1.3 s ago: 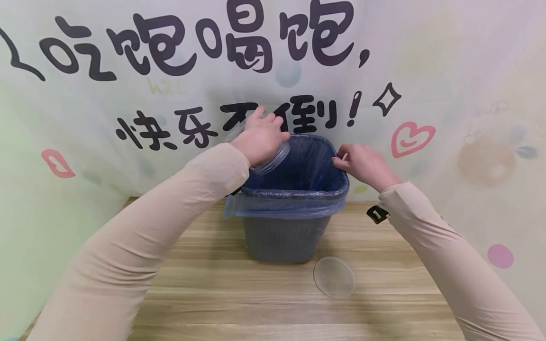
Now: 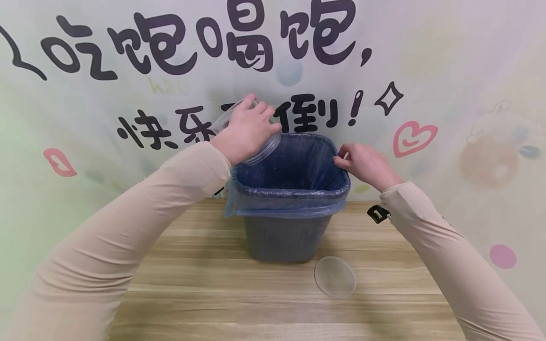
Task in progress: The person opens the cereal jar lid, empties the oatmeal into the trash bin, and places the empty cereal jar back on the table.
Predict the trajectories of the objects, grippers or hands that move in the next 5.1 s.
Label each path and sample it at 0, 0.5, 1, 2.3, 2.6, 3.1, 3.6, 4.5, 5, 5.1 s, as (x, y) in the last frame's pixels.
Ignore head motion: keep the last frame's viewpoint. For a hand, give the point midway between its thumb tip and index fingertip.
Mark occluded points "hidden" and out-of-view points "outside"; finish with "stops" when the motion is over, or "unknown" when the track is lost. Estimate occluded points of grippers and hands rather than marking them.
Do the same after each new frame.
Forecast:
clear plastic cereal jar: (248, 133) (253, 135) (258, 134) (269, 103) (262, 137) (254, 121) (265, 146) (265, 140) stops
left hand: (266, 130) (271, 138) (274, 139) (274, 111) (279, 141) (272, 119) (281, 149) unknown

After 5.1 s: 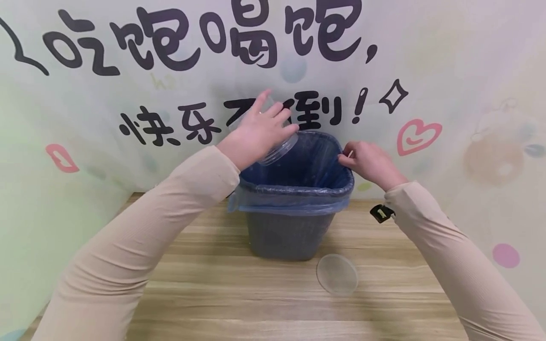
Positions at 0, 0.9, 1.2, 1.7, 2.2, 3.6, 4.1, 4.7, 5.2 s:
clear plastic cereal jar: (269, 133) (231, 122) (223, 127) (225, 132) (214, 138) (203, 184) (205, 195) (209, 206) (212, 216)
left hand: (277, 134) (238, 123) (228, 127) (223, 131) (212, 140) (201, 184) (202, 193) (205, 206) (209, 215)
right hand: (339, 159) (338, 158) (339, 158) (342, 155) (347, 164) (347, 207) (349, 212) (356, 214) (358, 216)

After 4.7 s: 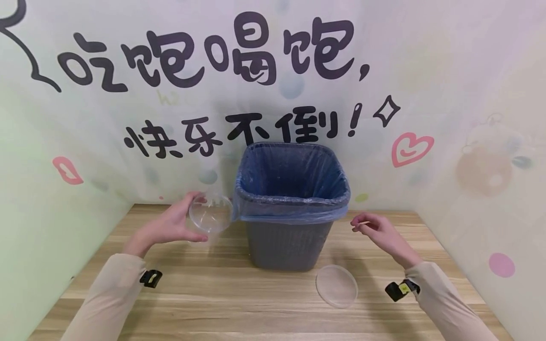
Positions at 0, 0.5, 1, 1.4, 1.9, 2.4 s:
clear plastic cereal jar: (210, 217) (213, 226) (217, 241) (224, 257) (235, 273) (245, 284)
left hand: (206, 216) (210, 226) (214, 237) (220, 252) (230, 270) (242, 279)
right hand: (354, 224) (356, 226) (353, 233) (352, 237) (345, 250) (341, 258)

